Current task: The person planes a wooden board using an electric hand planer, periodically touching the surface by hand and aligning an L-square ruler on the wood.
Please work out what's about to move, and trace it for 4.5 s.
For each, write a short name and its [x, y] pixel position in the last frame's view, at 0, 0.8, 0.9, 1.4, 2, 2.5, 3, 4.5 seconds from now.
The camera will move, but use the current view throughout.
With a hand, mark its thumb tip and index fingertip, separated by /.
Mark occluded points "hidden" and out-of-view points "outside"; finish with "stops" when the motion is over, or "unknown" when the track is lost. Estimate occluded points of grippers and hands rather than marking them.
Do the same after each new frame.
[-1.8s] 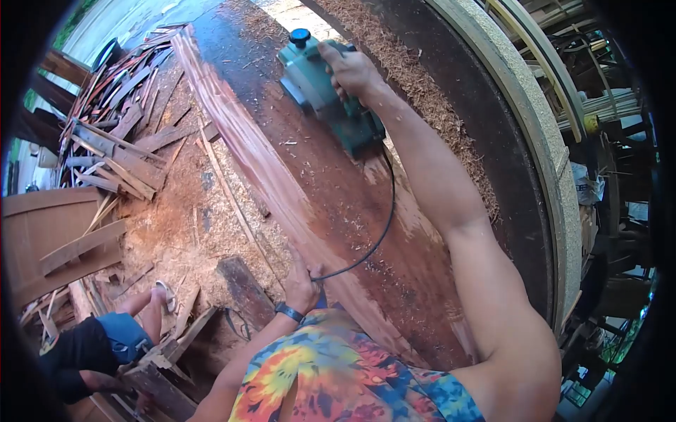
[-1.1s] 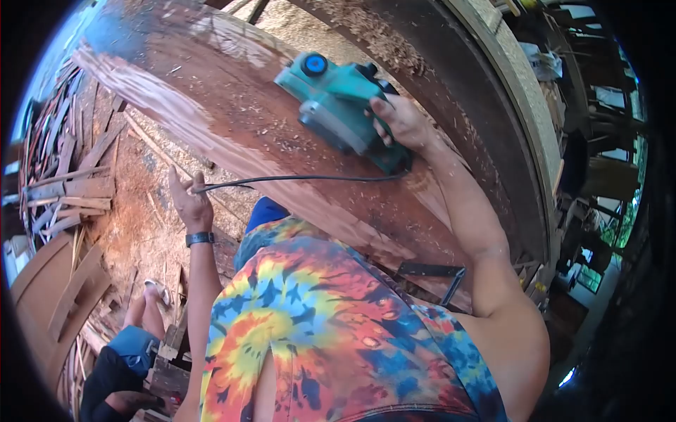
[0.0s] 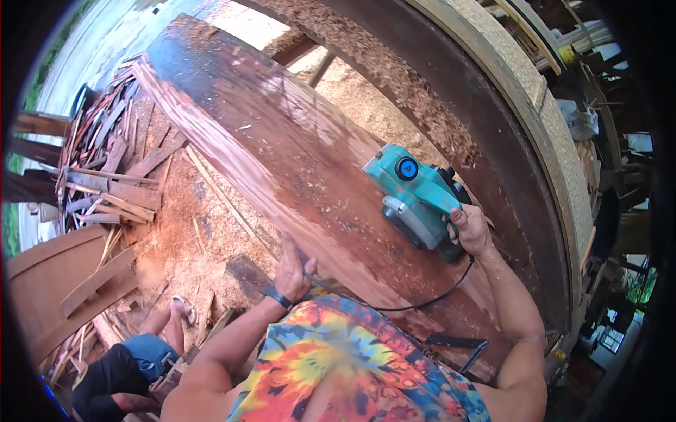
teal corded electric hand planer: [418, 200] [195, 33] [184, 27] [184, 27] [383, 183] [322, 118] [224, 47] [332, 123]
left hand: [313, 259]/[283, 230] [208, 170]/[195, 146] [203, 168]/[196, 147] [172, 190]/[164, 179] [230, 171]/[189, 145] [233, 171]/[194, 145] stops
right hand: [454, 208]/[449, 225] [190, 7]/[207, 22] [173, 2]/[189, 14] [171, 4]/[184, 14] [422, 199]/[417, 213] [347, 109]/[356, 137] [218, 21]/[237, 37] [362, 119]/[371, 145]

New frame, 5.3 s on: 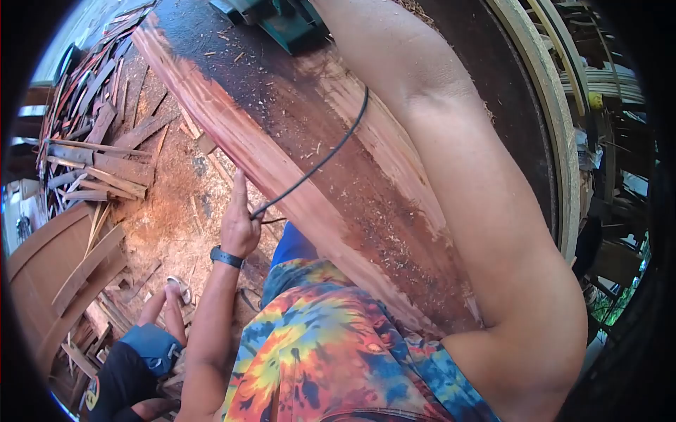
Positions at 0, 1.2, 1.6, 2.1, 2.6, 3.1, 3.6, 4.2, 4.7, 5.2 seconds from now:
teal corded electric hand planer: [277, 18] [483, 308] [475, 268] [385, 116] [274, 8] [390, 132] [493, 309] [496, 335] [495, 324] [489, 304]
left hand: [263, 206]/[236, 170] [402, 306]/[399, 278] [357, 267]/[354, 241] [314, 205]/[299, 170] [313, 205]/[299, 170] [237, 262]/[221, 244] [388, 303]/[386, 288] [437, 337]/[440, 335] [425, 328]/[432, 315] [420, 319]/[432, 304]
right hand: outside [502, 332]/[489, 326] [498, 291]/[485, 290] [412, 93]/[413, 130] outside [403, 84]/[386, 97] [503, 313]/[492, 310] [509, 347]/[501, 348] [508, 336]/[501, 339] [504, 312]/[497, 317]

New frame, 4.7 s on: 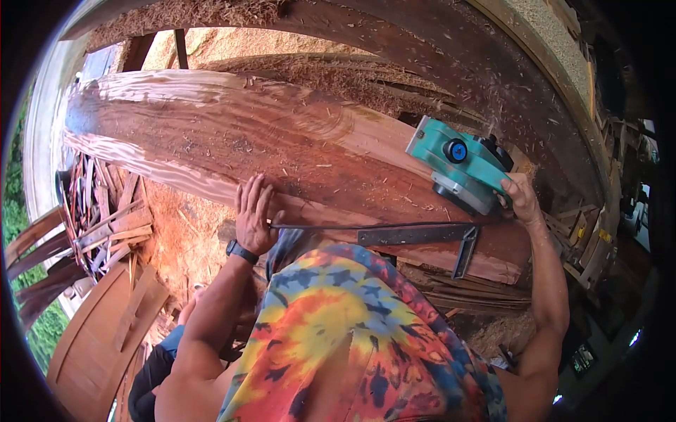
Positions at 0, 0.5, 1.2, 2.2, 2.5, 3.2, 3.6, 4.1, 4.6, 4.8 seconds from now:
teal corded electric hand planer: [463, 167] [342, 115] [196, 78] [479, 201] [533, 235] [548, 238] [530, 215] [451, 177] [495, 202] [531, 227]
left hand: [281, 211]/[272, 185] [268, 199]/[258, 171] [257, 208]/[259, 188] [291, 229]/[289, 228] [364, 267]/[358, 267] [421, 246]/[411, 227] [423, 245]/[414, 228] [422, 247]/[413, 230] [386, 284]/[370, 278] [406, 281]/[388, 274]
right hand: [504, 179]/[502, 195] [375, 107]/[402, 134] [158, 94]/[206, 62] [488, 183]/[486, 198] [546, 236]/[540, 241] [567, 247]/[562, 250] [553, 223]/[547, 228] [450, 148]/[459, 158] [502, 189]/[495, 187] [547, 223]/[542, 222]

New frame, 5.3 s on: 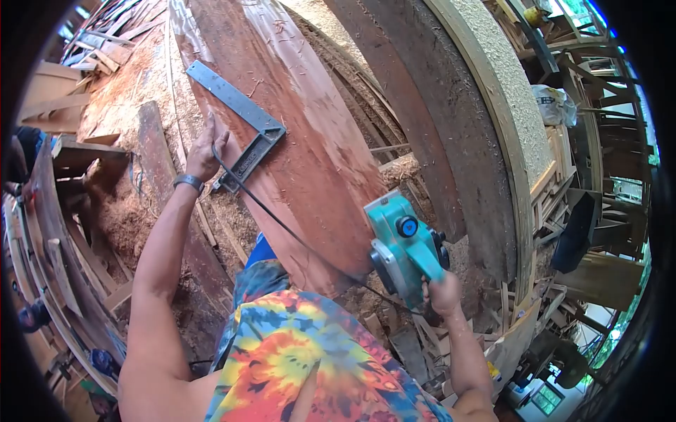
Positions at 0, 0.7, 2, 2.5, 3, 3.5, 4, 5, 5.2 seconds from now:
teal corded electric hand planer: [407, 249] [305, 68] [324, 106] [278, 24] outside outside outside outside outside
left hand: [222, 136]/[209, 111] [223, 141]/[209, 111] [122, 99]/[131, 93] [166, 43]/[168, 40] [175, 12]/[173, 11] [163, 17]/[165, 13] [152, 23]/[153, 24] outside outside
right hand: [433, 281]/[424, 280] [312, 37]/[319, 65] [355, 102]/[358, 134] [293, 14]/[307, 48] outside outside outside outside outside

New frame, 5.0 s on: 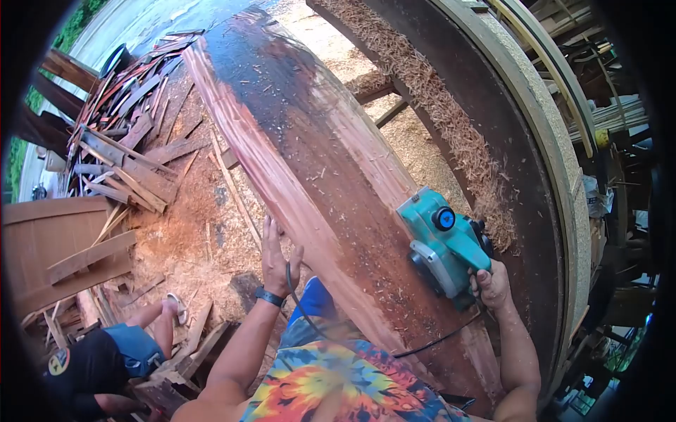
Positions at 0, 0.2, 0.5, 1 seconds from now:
teal corded electric hand planer: [446, 246] [383, 151] [309, 64] [257, 15]
left hand: [300, 247]/[272, 221] [287, 222]/[259, 195] [290, 233]/[273, 209] [289, 223]/[268, 197]
right hand: [483, 272]/[471, 274] [418, 154]/[421, 178] [319, 41]/[335, 68] outside

